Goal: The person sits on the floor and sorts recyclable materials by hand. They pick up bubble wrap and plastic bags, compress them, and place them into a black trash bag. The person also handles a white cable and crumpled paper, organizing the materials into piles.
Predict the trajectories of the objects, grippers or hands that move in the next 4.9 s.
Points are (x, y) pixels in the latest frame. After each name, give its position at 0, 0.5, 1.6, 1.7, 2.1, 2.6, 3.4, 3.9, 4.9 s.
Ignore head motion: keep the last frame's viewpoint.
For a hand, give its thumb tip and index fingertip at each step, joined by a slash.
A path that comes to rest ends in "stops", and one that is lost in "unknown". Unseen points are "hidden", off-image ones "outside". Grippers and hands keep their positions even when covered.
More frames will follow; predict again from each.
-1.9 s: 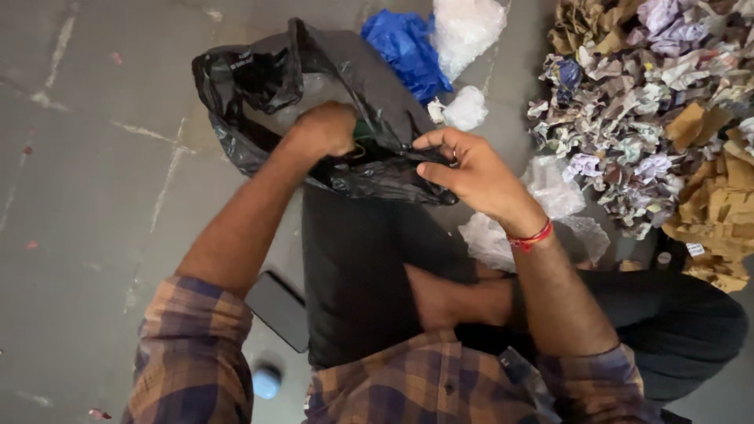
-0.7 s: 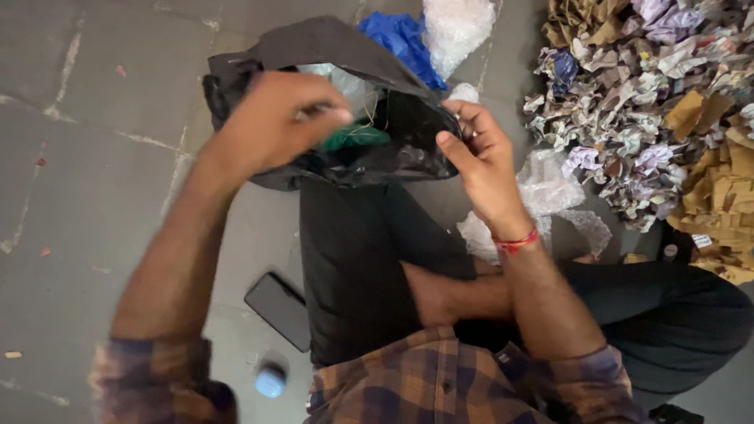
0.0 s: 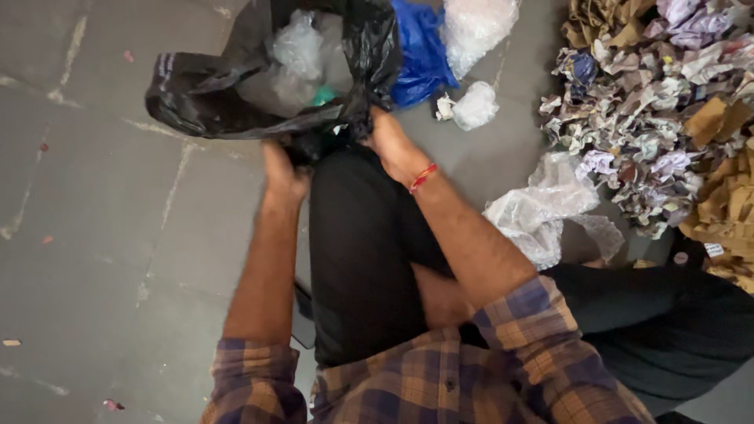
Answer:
black trash bag: (289, 73) (305, 68) (245, 79) (255, 80) (251, 107) (277, 94) (326, 84) (324, 80) (331, 86)
left hand: (268, 127)/(290, 115) (279, 132)/(268, 122) (149, 64)/(126, 33) (149, 50)/(137, 24) (163, 79)/(146, 55) (176, 117)/(188, 96) (305, 145)/(279, 95) (305, 107)/(265, 82) (510, 196)/(514, 173)
right hand: (368, 109)/(346, 112) (361, 136)/(385, 105) (301, 164)/(297, 146) (266, 192)/(276, 180) (290, 126)/(263, 113) (406, 104)/(399, 58) (378, 177)/(349, 169) (406, 100)/(401, 61) (509, 207)/(519, 176)

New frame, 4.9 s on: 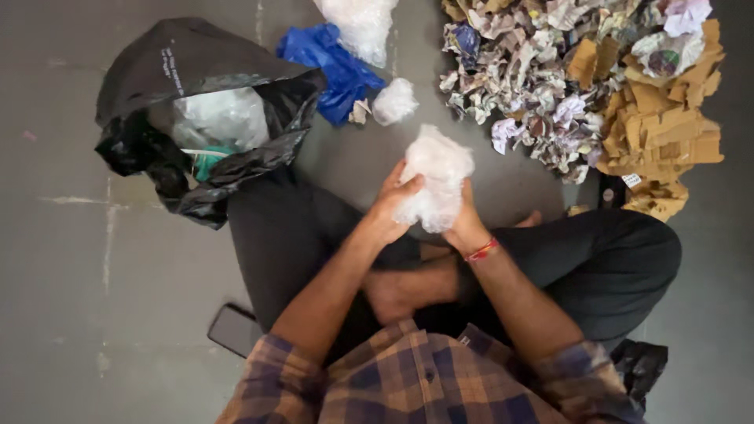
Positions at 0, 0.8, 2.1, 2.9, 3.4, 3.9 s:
black trash bag: (206, 115) (206, 115) (206, 115) (217, 108) (194, 98) (205, 107)
long bubble wrap sheet: (434, 177) (405, 163) (439, 177) (202, 183) (177, 78) (189, 103)
left hand: (420, 176)/(422, 153) (422, 181)/(409, 138) (402, 159)/(399, 166) (126, 105)/(52, 42) (49, 83)/(42, 61) (163, 128)/(124, 100)
right hand: (419, 187)/(425, 156) (422, 171)/(429, 147) (415, 187)/(442, 154) (280, 140)/(269, 116) (179, 118)/(151, 93) (202, 136)/(193, 113)

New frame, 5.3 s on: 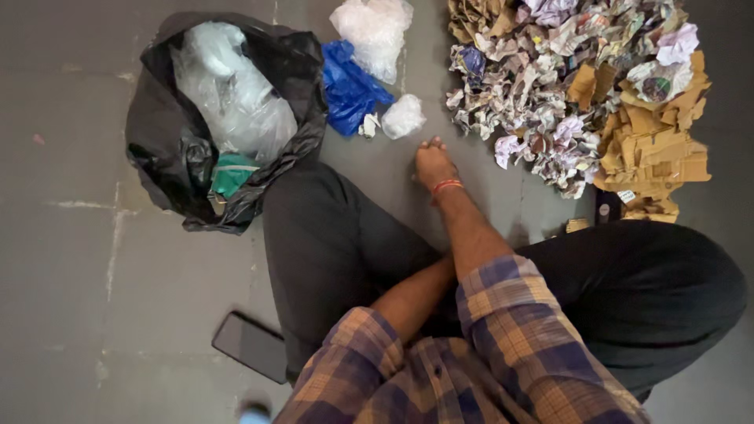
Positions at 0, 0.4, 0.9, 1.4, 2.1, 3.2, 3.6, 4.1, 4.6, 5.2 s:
small bubble wrap wad: (403, 115) (403, 115) (403, 115) (403, 115) (422, 149) (406, 154) (400, 143) (205, 94) hidden hidden
crumpled paper scraps: hidden (428, 142) (410, 171) (446, 161) (467, 152) hidden hidden hidden hidden hidden
left hand: (492, 241)/(487, 234) (465, 215)/(457, 215) (409, 155)/(411, 164) (397, 139)/(375, 113) (413, 151)/(404, 153) (399, 143)/(407, 130) (398, 147)/(400, 135) (392, 161)/(391, 155) (399, 152)/(396, 150) (346, 140)/(335, 135)
right hand: (416, 177)/(427, 142) (415, 176)/(423, 139) (411, 176)/(410, 153) (444, 159)/(450, 157) (458, 148)/(470, 139) (413, 163)/(407, 139) (405, 149)/(396, 132) (207, 117)/(198, 107) (233, 143)/(218, 134) (342, 113)/(346, 106)

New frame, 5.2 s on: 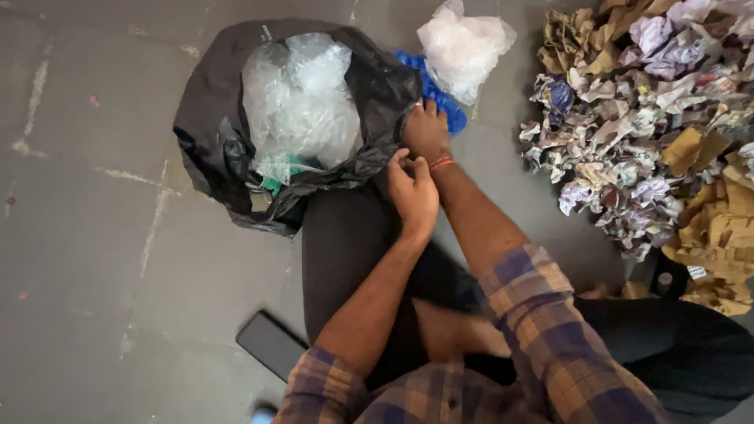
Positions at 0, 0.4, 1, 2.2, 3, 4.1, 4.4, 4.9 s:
blue plastic bag: (436, 97) (474, 108) (525, 216) (520, 232) (518, 225) (385, 112) (298, 81) (306, 90)
left hand: (420, 159)/(408, 151) (435, 157)/(415, 147) (504, 226)/(506, 217) (501, 224)/(509, 219) (512, 219)/(516, 201) (484, 178)/(488, 177) (503, 184)/(506, 184) (508, 179)/(508, 181)
right hand: (410, 123)/(415, 116) (482, 130)/(483, 108) (524, 265)/(562, 217) (566, 232)/(543, 216) (528, 228)/(546, 221) (414, 140)/(402, 114) (294, 104)/(288, 95) (296, 128)/(298, 119)

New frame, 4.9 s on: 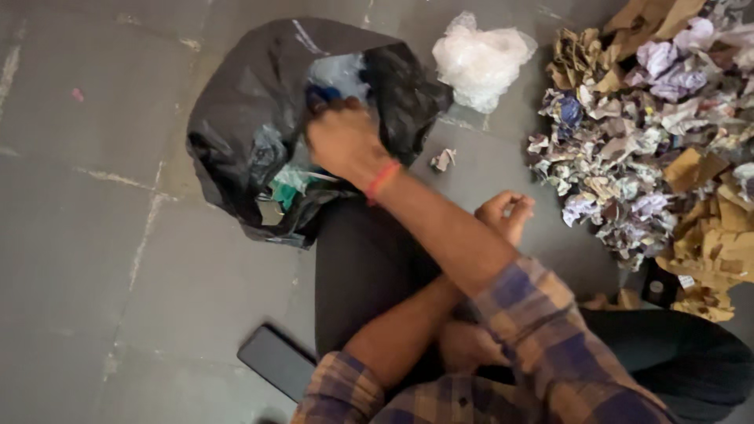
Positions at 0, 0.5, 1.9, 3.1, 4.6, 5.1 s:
black trash bag: (309, 124) (309, 124) (309, 124) (309, 124) (367, 112) (401, 120)
large bubble wrap bundle: (481, 61) (476, 56) (568, 221) (564, 228) (368, 97) (410, 135)
small crumpled paper ball: (443, 160) (443, 160) (443, 160) (443, 160) (443, 160) (469, 173)
left hand: (530, 200)/(527, 200) (517, 200)/(515, 197) (587, 277)/(563, 181) (549, 225)/(550, 194) (243, 102)/(266, 91) (353, 117)/(322, 81)
right hand: (316, 137)/(318, 128) (460, 95)/(466, 31) (638, 258)/(609, 218) (600, 260)/(640, 224) (371, 143)/(355, 114) (469, 192)/(467, 172)

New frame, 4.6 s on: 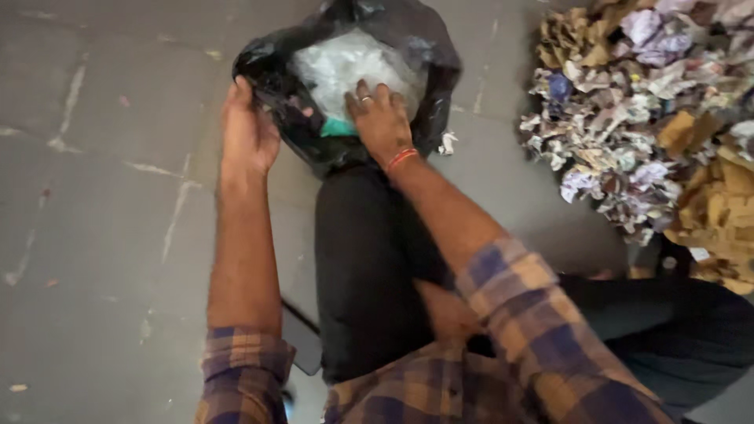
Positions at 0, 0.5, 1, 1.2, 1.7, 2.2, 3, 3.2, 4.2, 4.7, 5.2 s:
black trash bag: (351, 85) (383, 90) (364, 82) (369, 77) (384, 83) (436, 86) (507, 113) (495, 110) (495, 170) (479, 163) (482, 167)
large bubble wrap bundle: (353, 73) (390, 101) (390, 101) (390, 101) (390, 101) (411, 87) (514, 119) (492, 109) (505, 168) (467, 167) (486, 155)
small crumpled paper ball: (448, 144) (463, 144) (679, 149) (682, 143) hidden hidden hidden hidden hidden hidden hidden
left hand: (235, 77)/(255, 67) (333, 86)/(302, 53) (337, 131)/(297, 108) (350, 134)/(311, 114) (325, 107)/(320, 102) (359, 89)/(364, 93) (450, 97)/(455, 44) (439, 12)/(429, 20) (389, 127)/(379, 119) (406, 153)/(408, 96) (413, 137)/(423, 44)
right hand: (358, 115)/(342, 89) (462, 161)/(458, 142) (677, 147)/(698, 139) (679, 151)/(688, 141) (583, 127)/(607, 107) (612, 28)/(596, 33) (627, 61)/(637, 56) (546, 121)/(649, 100) (608, 226)/(636, 197) (468, 250)/(449, 229) (555, 168)/(563, 108)

